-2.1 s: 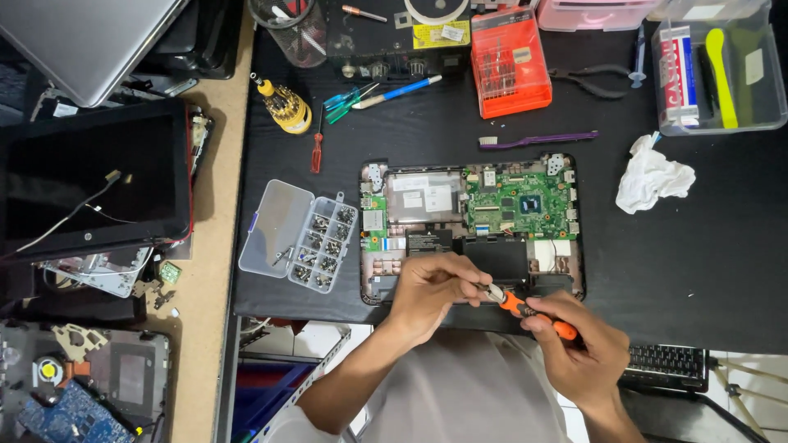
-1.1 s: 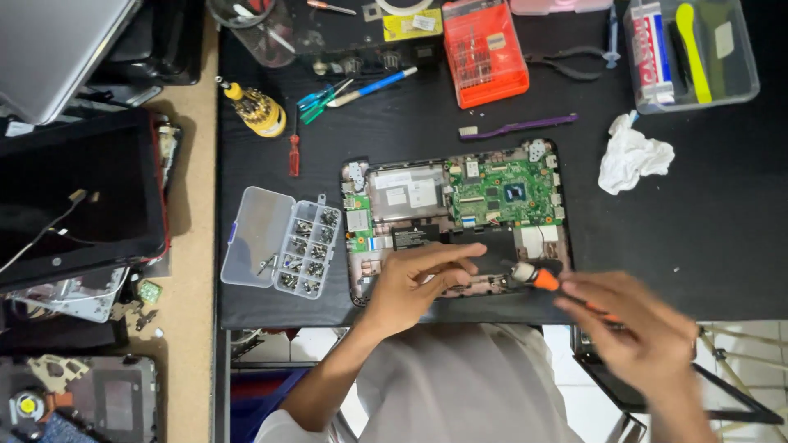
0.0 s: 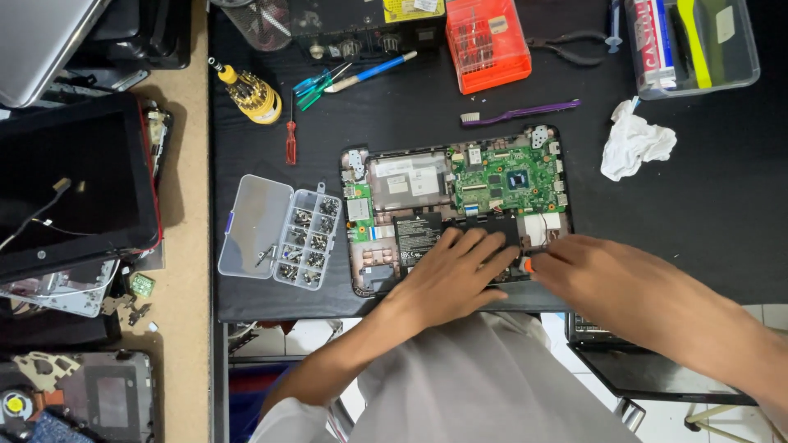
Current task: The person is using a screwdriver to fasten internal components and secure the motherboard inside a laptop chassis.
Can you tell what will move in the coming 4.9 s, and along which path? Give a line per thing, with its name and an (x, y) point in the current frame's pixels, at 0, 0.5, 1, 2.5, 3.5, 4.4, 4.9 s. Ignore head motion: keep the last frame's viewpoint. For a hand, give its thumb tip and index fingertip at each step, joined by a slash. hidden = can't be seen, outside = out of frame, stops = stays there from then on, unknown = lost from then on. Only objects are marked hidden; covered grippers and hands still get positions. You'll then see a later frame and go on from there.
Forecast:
orange and black screwdriver: (531, 263) (528, 263) (526, 266) (522, 264) hidden (548, 212) (534, 210)
left hand: (505, 295)/(514, 250) (519, 286)/(523, 246) (521, 288)/(520, 245) (505, 293)/(498, 246) (497, 293)/(492, 249) (502, 289)/(501, 238) (501, 288)/(501, 235)
right hand: (595, 285)/(562, 292) (575, 277)/(551, 280) (581, 274)/(562, 287) (565, 282)/(540, 279) (579, 292)/(530, 277) (538, 216)/(544, 226) (577, 213)/(531, 204)

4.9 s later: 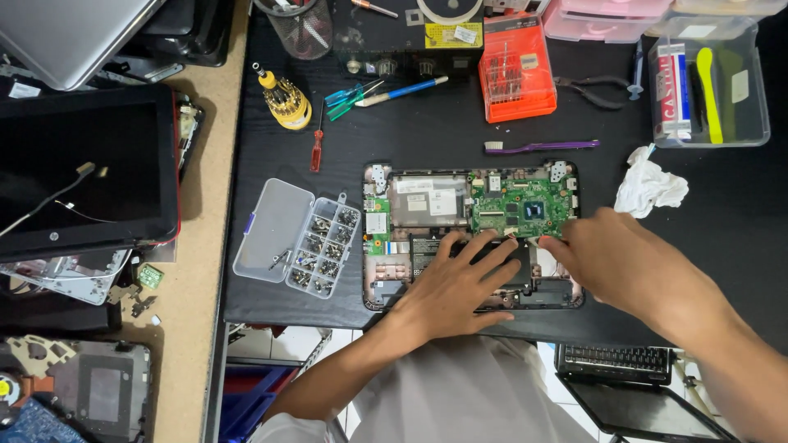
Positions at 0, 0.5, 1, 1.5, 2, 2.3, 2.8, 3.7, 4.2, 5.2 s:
orange and black screwdriver: (549, 241) (541, 242) (541, 241) (542, 243) (569, 287) (557, 283) (531, 272) (482, 244) (345, 196) (340, 193)
left hand: (513, 315)/(517, 263) (512, 317)/(517, 266) (513, 317)/(516, 266) (511, 320)/(514, 269) (496, 281)/(499, 254) (484, 274)/(494, 272) (487, 284)/(489, 269) (398, 235)/(390, 212) (302, 256)/(317, 222) (305, 241)/(314, 222)
right hand: (591, 249)/(546, 236) (539, 242)/(594, 266) (533, 262)/(538, 231) (563, 245)/(562, 244) (561, 299)/(553, 278) (551, 276)/(541, 273) (526, 282)/(511, 272) (475, 259)/(465, 230) (337, 202)/(339, 195) (334, 194)/(325, 185)

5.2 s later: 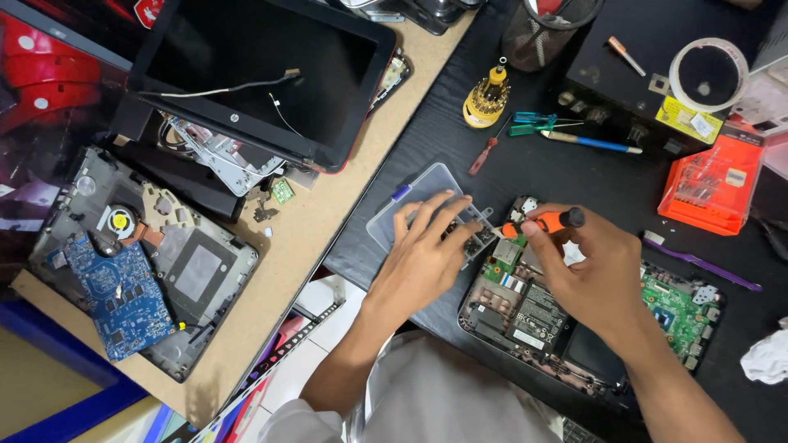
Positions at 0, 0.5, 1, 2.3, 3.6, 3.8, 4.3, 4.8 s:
orange and black screwdriver: (539, 224) (566, 235) (562, 233) (593, 241) (717, 376) (729, 417) outside outside
left hand: (457, 241)/(478, 229) (490, 237)/(490, 235) (487, 236)/(486, 236) (500, 244)/(499, 236) (613, 318)/(619, 322) (632, 322)/(650, 338) (642, 351)/(665, 380) (629, 362)/(660, 378)
right hand: (530, 220)/(528, 209) (557, 226)/(551, 215) (554, 226)/(552, 216) (584, 242)/(582, 230) (719, 383)/(694, 371) (719, 419)/(721, 399) outside outside/(695, 437)

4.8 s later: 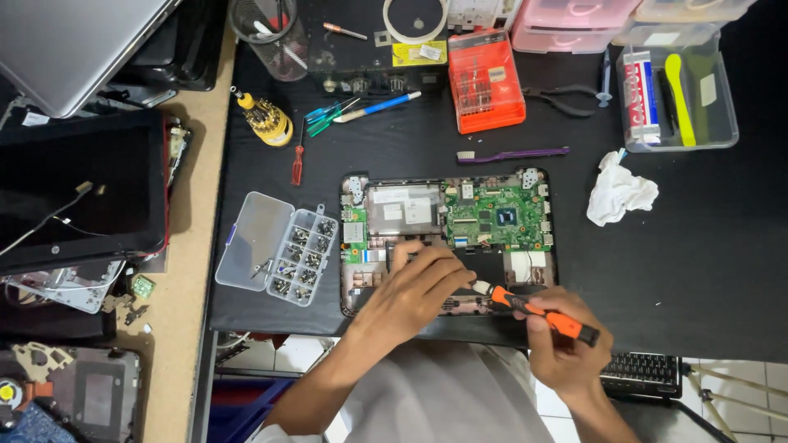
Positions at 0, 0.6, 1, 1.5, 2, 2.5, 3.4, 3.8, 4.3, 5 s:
orange and black screwdriver: (537, 313) (542, 302) (557, 308) (545, 319) (552, 324) (538, 334) (586, 288) (557, 249) (540, 240) (546, 238)
left hand: (449, 272)/(470, 273) (450, 277)/(473, 263) (453, 276)/(481, 272) (444, 294)/(497, 284) (461, 270)/(481, 254) (464, 273)/(480, 253) (469, 278)/(485, 264) (484, 289)/(494, 266) (486, 291)/(495, 267) (478, 278)/(484, 259)
right hand: (534, 317)/(537, 304) (543, 305)/(539, 293) (565, 312)/(557, 301) (539, 323)/(540, 309) (548, 328)/(546, 315) (534, 337)/(539, 322) (576, 289)/(572, 277) (544, 243)/(542, 240) (524, 242)/(524, 232) (535, 241)/(534, 236)

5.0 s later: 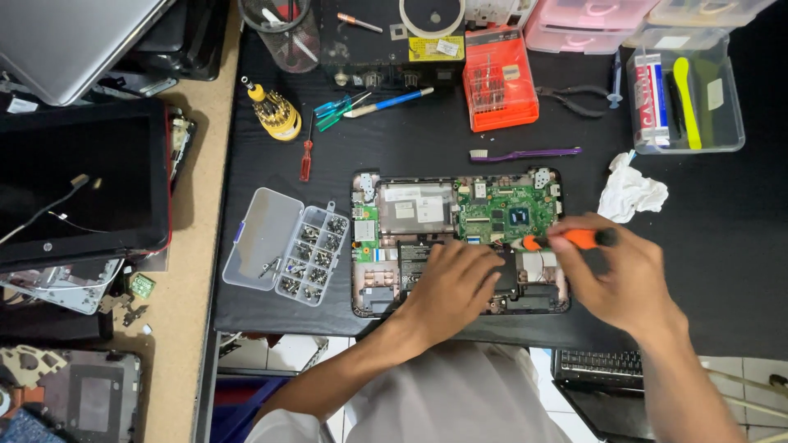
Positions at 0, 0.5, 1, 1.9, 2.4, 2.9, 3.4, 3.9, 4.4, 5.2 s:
orange and black screwdriver: (569, 239) (612, 280) (599, 298) (608, 259) (572, 235) (567, 234) (603, 257) (591, 271) (589, 277) (571, 243)
left hand: (496, 278)/(500, 259) (511, 283)/(516, 270) (505, 281)/(515, 269) (506, 284)/(512, 262) (524, 313)/(526, 267) (521, 318)/(525, 276) (506, 273)/(508, 254) (507, 270)/(508, 262) (507, 271)/(509, 263) (490, 277)/(514, 264)
right hand: (557, 242)/(556, 237) (607, 281)/(598, 269) (591, 303)/(588, 283) (604, 255)/(601, 252) (565, 236)/(562, 234) (560, 237)/(554, 232) (613, 253)/(584, 256) (589, 273)/(579, 261) (580, 279)/(573, 264) (562, 241)/(559, 236)

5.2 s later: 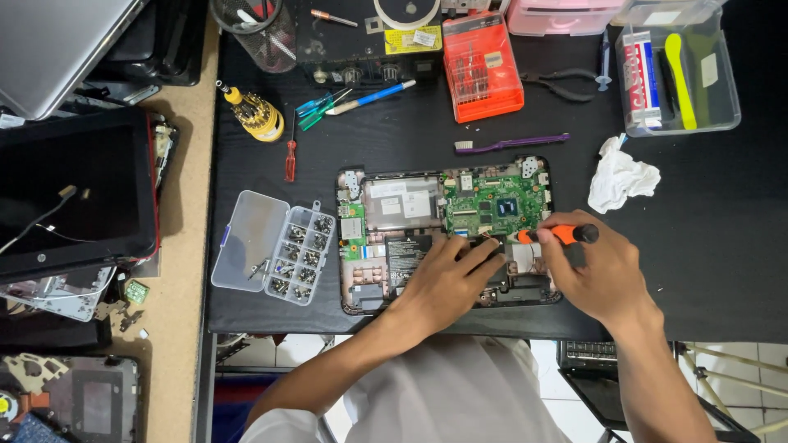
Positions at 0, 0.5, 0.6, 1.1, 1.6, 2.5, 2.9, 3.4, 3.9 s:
orange and black screwdriver: (555, 235) (547, 233) (546, 233) (528, 230) (526, 226) (520, 224) (521, 231) (505, 243) (505, 240)
right hand: (546, 233)/(544, 228) (536, 234)/(534, 231) (535, 233)/(533, 229) (518, 240)/(517, 232) (517, 243)/(531, 222) (508, 228)/(522, 229) (507, 239)/(527, 237) (552, 253)/(525, 260) (557, 253)/(521, 254)

